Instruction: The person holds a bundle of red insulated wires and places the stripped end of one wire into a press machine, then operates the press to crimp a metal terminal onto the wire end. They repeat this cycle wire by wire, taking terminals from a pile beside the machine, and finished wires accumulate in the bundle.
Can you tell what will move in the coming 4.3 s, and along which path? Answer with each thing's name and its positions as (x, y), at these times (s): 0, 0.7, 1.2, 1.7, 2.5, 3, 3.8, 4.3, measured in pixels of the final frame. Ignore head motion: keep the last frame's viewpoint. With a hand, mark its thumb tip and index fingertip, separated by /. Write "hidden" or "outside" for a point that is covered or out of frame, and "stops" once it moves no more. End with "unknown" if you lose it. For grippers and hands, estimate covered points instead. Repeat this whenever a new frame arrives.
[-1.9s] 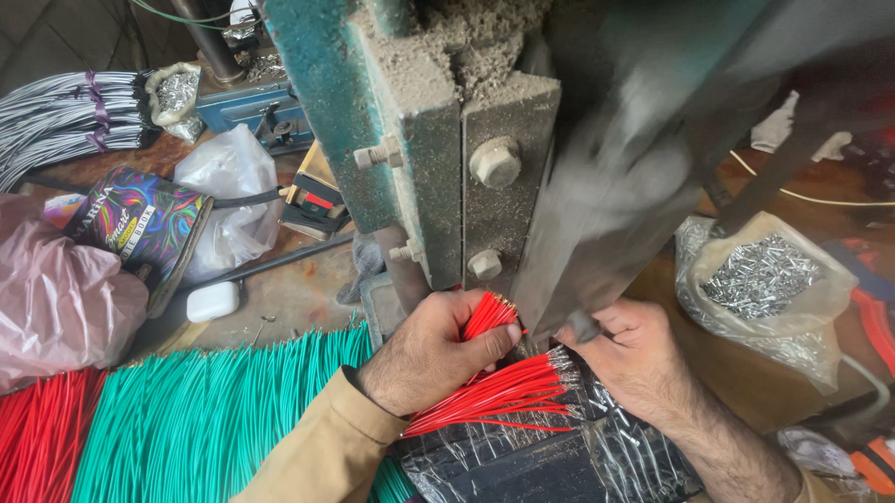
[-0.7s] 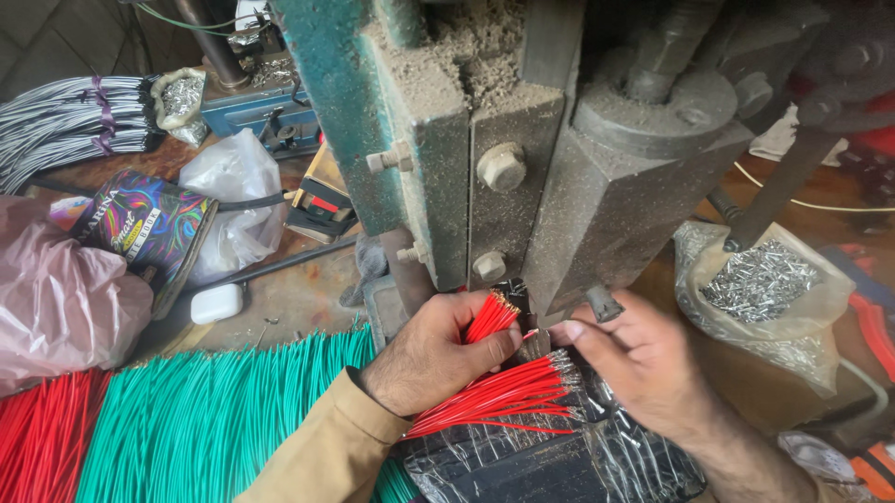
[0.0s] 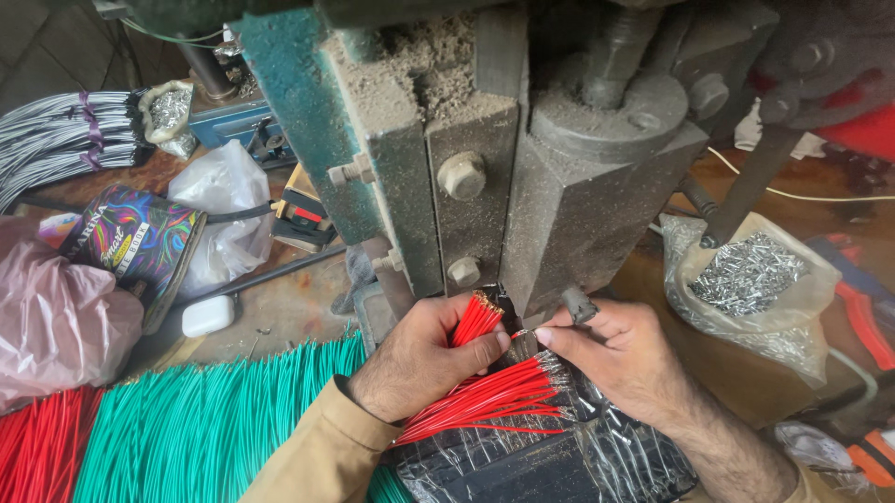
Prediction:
right hand: (551, 341)/(544, 336) (604, 359)/(606, 356) (555, 332)/(550, 333) (572, 354)/(557, 340) (580, 330)/(564, 316) (558, 333)/(552, 332) (615, 355)/(606, 347) (557, 333)/(550, 332)

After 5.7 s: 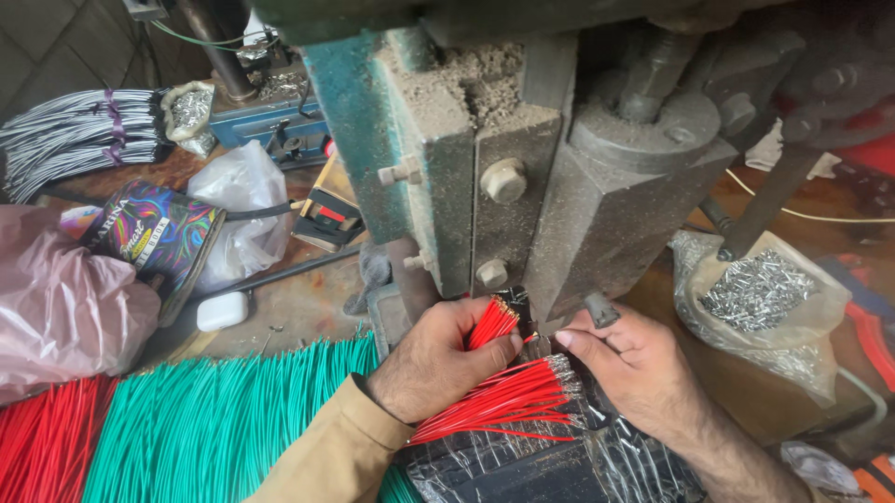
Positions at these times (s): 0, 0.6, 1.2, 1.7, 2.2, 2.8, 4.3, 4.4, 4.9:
right hand: (570, 339)/(561, 334) (559, 341)/(551, 340) (616, 389)/(611, 372) (579, 329)/(569, 321) (559, 335)/(555, 338) (620, 382)/(615, 362) (558, 339)/(550, 335) (556, 339)/(549, 337) (626, 441)/(618, 419)

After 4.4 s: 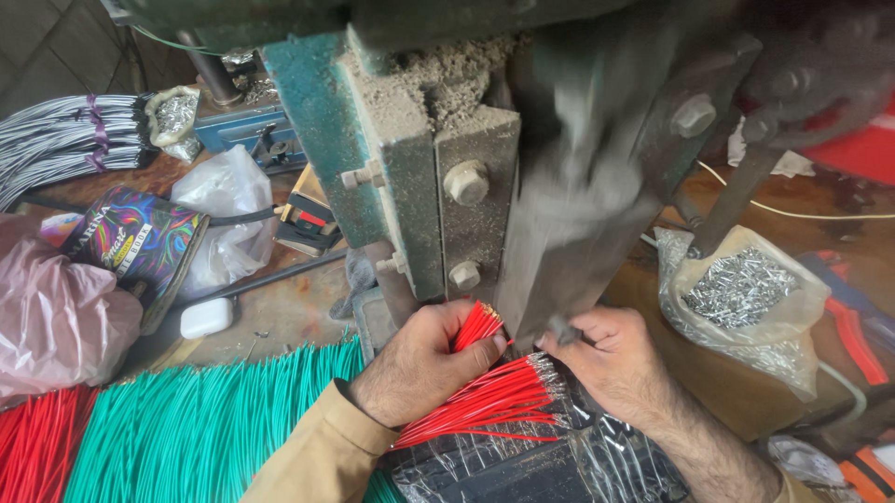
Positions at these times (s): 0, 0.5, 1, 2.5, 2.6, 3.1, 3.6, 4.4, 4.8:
small metal terminal: hidden hidden hidden hidden (613, 388) (592, 357) (543, 339) (531, 338) hidden
left hand: (498, 347)/(496, 351) (503, 346)/(492, 359) (506, 355)/(505, 354) (504, 352)/(501, 358) (504, 354)/(504, 351) (505, 350)/(502, 352) (507, 347)/(503, 352) (506, 346)/(504, 348) (509, 363)/(506, 360)
right hand: (545, 340)/(538, 338) (615, 440)/(607, 418) (624, 351)/(618, 345) (614, 384)/(618, 362) (613, 384)/(618, 367) (606, 365)/(604, 351) (561, 344)/(555, 337) (551, 340)/(545, 338) (578, 363)/(561, 350)

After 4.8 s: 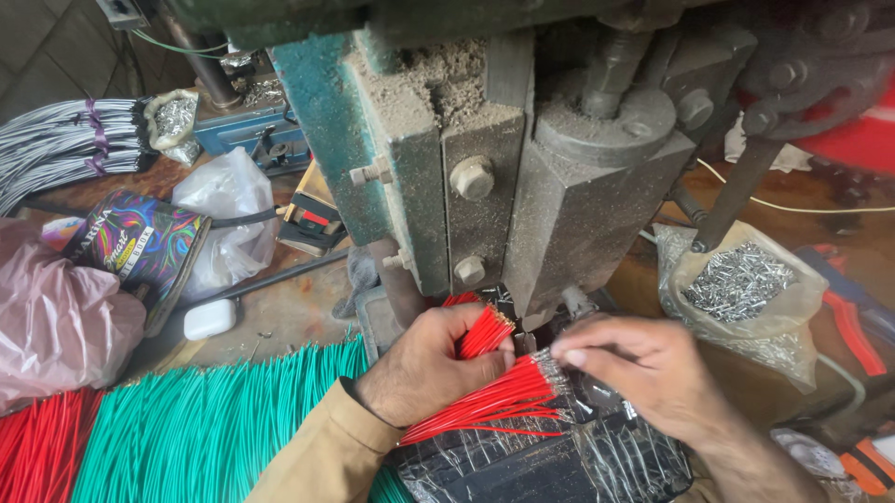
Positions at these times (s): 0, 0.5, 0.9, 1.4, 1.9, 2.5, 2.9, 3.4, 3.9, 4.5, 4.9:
small metal terminal: hidden hidden (581, 326) (532, 334) hidden hidden hidden hidden hidden hidden hidden
small metal terminal: hidden hidden hidden hidden hidden (584, 328) (532, 335) (533, 335) hidden hidden hidden
left hand: (511, 359)/(508, 357) (511, 352)/(508, 347) (511, 345)/(511, 349) (507, 342)/(509, 344) (511, 365)/(506, 355) (512, 347)/(507, 351) (509, 342)/(507, 348) (509, 344)/(503, 350) (514, 346)/(508, 349) (509, 343)/(506, 352) (505, 343)/(500, 348)
right hand: (580, 358)/(562, 346) (618, 388)/(619, 376) (598, 341)/(588, 329) (553, 337)/(549, 340) (602, 363)/(588, 352) (602, 339)/(588, 330) (555, 338)/(548, 339) (557, 349)/(547, 340) (626, 361)/(617, 351) (556, 335)/(549, 338) (552, 337)/(548, 338)

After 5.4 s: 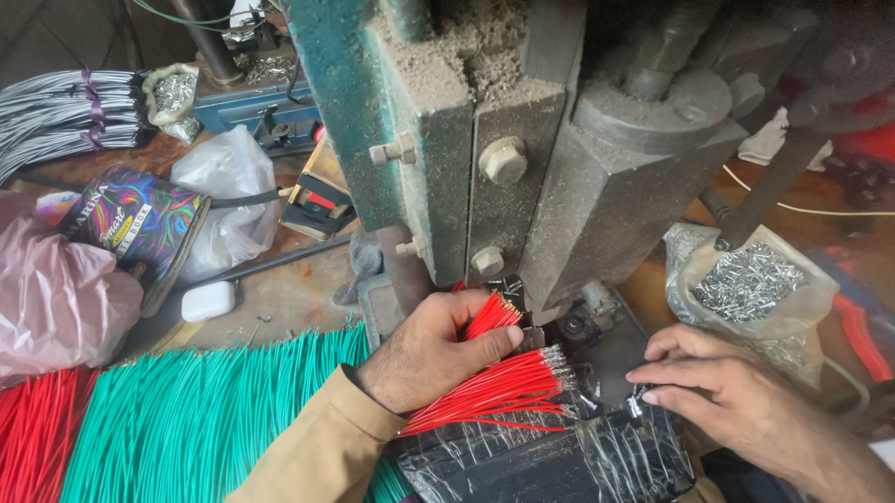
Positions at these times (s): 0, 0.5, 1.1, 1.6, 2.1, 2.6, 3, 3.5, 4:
small metal terminal: hidden hidden hidden hidden hidden (588, 324) (544, 328) (535, 329) hidden
right hand: (648, 399)/(629, 381) (628, 350)/(612, 324) (555, 332)/(546, 333) (557, 331)/(554, 333) (624, 389)/(618, 372) (600, 329)/(595, 323) (565, 330)/(557, 322) (557, 335)/(551, 330) (576, 355)/(563, 342)

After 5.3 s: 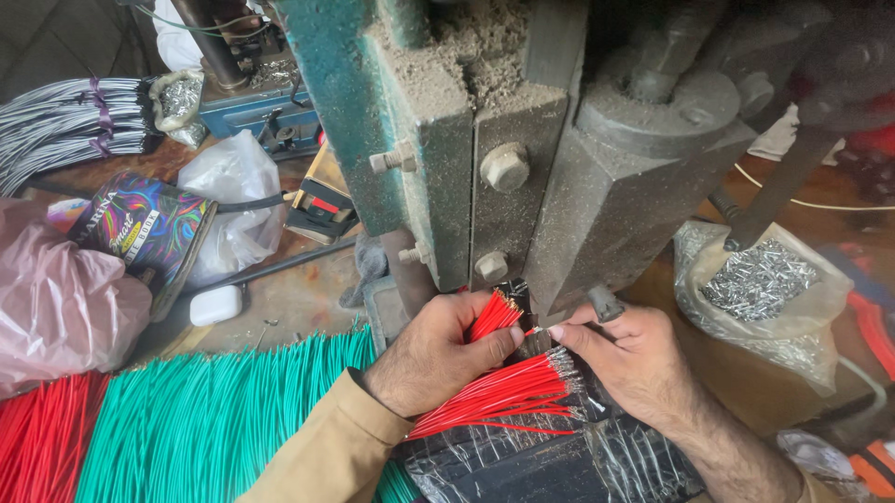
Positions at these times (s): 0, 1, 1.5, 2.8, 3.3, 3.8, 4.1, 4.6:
right hand: (562, 333)/(555, 335) (600, 411)/(601, 394) (570, 327)/(561, 325) (624, 396)/(640, 388) (575, 331)/(566, 325) (564, 336)/(560, 334) (583, 358)/(567, 345) (615, 368)/(609, 358)

